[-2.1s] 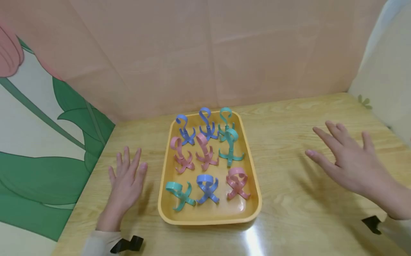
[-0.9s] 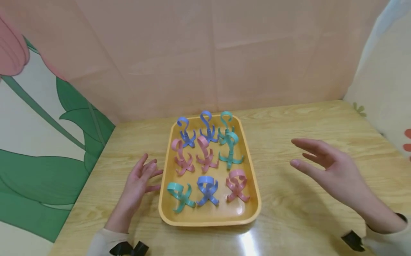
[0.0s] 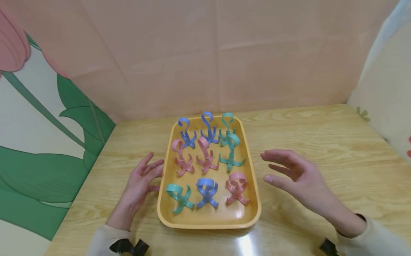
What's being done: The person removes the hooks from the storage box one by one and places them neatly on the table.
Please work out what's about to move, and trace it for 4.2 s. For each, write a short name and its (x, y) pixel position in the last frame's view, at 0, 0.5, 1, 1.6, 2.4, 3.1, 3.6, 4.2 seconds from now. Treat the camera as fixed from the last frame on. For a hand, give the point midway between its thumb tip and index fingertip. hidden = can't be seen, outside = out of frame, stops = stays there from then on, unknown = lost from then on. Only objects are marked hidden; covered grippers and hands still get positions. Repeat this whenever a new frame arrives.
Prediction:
pink plastic hook: (236, 188) (236, 188) (236, 188) (236, 188) (237, 190) (246, 175) (263, 152) (269, 134)
left hand: (164, 158) (170, 163) stops
right hand: (274, 167) (254, 172) (246, 174) (240, 178) (238, 182) (251, 166) (269, 141) (275, 120)

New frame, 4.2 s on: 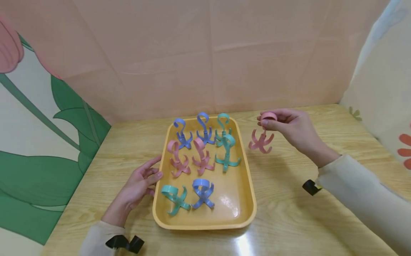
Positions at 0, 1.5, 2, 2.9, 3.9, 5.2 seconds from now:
pink plastic hook: (263, 134) (253, 127) stops
right hand: (270, 120) (257, 113) (258, 114) (257, 113) (232, 137) (230, 141)

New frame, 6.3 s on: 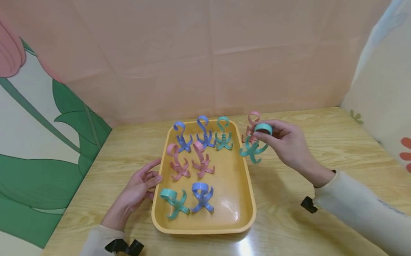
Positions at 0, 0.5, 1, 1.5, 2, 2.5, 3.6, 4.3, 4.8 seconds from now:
teal plastic hook: (256, 143) (275, 137) (284, 133) (282, 129) stops
right hand: (263, 132) (283, 124) (291, 118) (290, 115) (288, 115) (288, 105) (240, 117) (227, 123) (227, 124)

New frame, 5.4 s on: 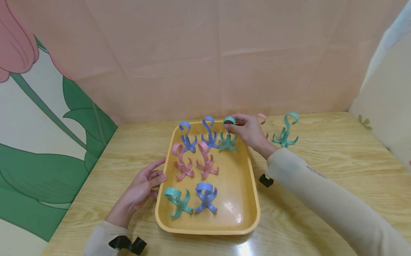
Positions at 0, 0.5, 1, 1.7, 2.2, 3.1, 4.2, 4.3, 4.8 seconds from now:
teal plastic hook: (228, 135) (229, 133) (244, 134) (281, 139) (310, 139) (318, 133) (314, 132) stops
right hand: (232, 123) (234, 120) (249, 121) (289, 127) (318, 126) (325, 119) (325, 114) (325, 112) (317, 114)

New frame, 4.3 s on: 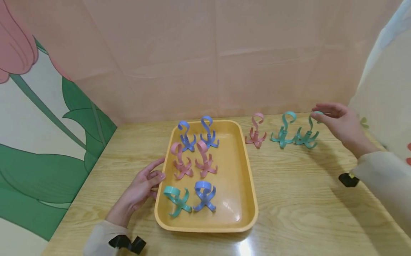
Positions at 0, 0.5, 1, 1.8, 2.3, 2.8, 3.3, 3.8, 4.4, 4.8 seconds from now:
right hand: (322, 111) (313, 113) (291, 134) (239, 174) (219, 183) (209, 188) (203, 191) (205, 194) (206, 192) (212, 187)

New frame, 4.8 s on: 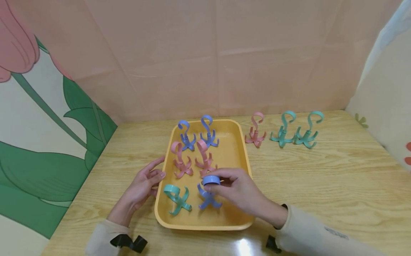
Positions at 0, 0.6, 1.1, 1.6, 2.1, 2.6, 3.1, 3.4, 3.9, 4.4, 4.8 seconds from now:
blue plastic hook: (210, 193) (230, 181) (255, 167) (290, 156) (321, 151) (343, 146) (341, 137) (339, 133) (335, 129) (332, 128) (332, 127)
right hand: (212, 185) (235, 170) (264, 158) (300, 145) (332, 139) (351, 133) (351, 125) (351, 118) (348, 113) (343, 113) (343, 112)

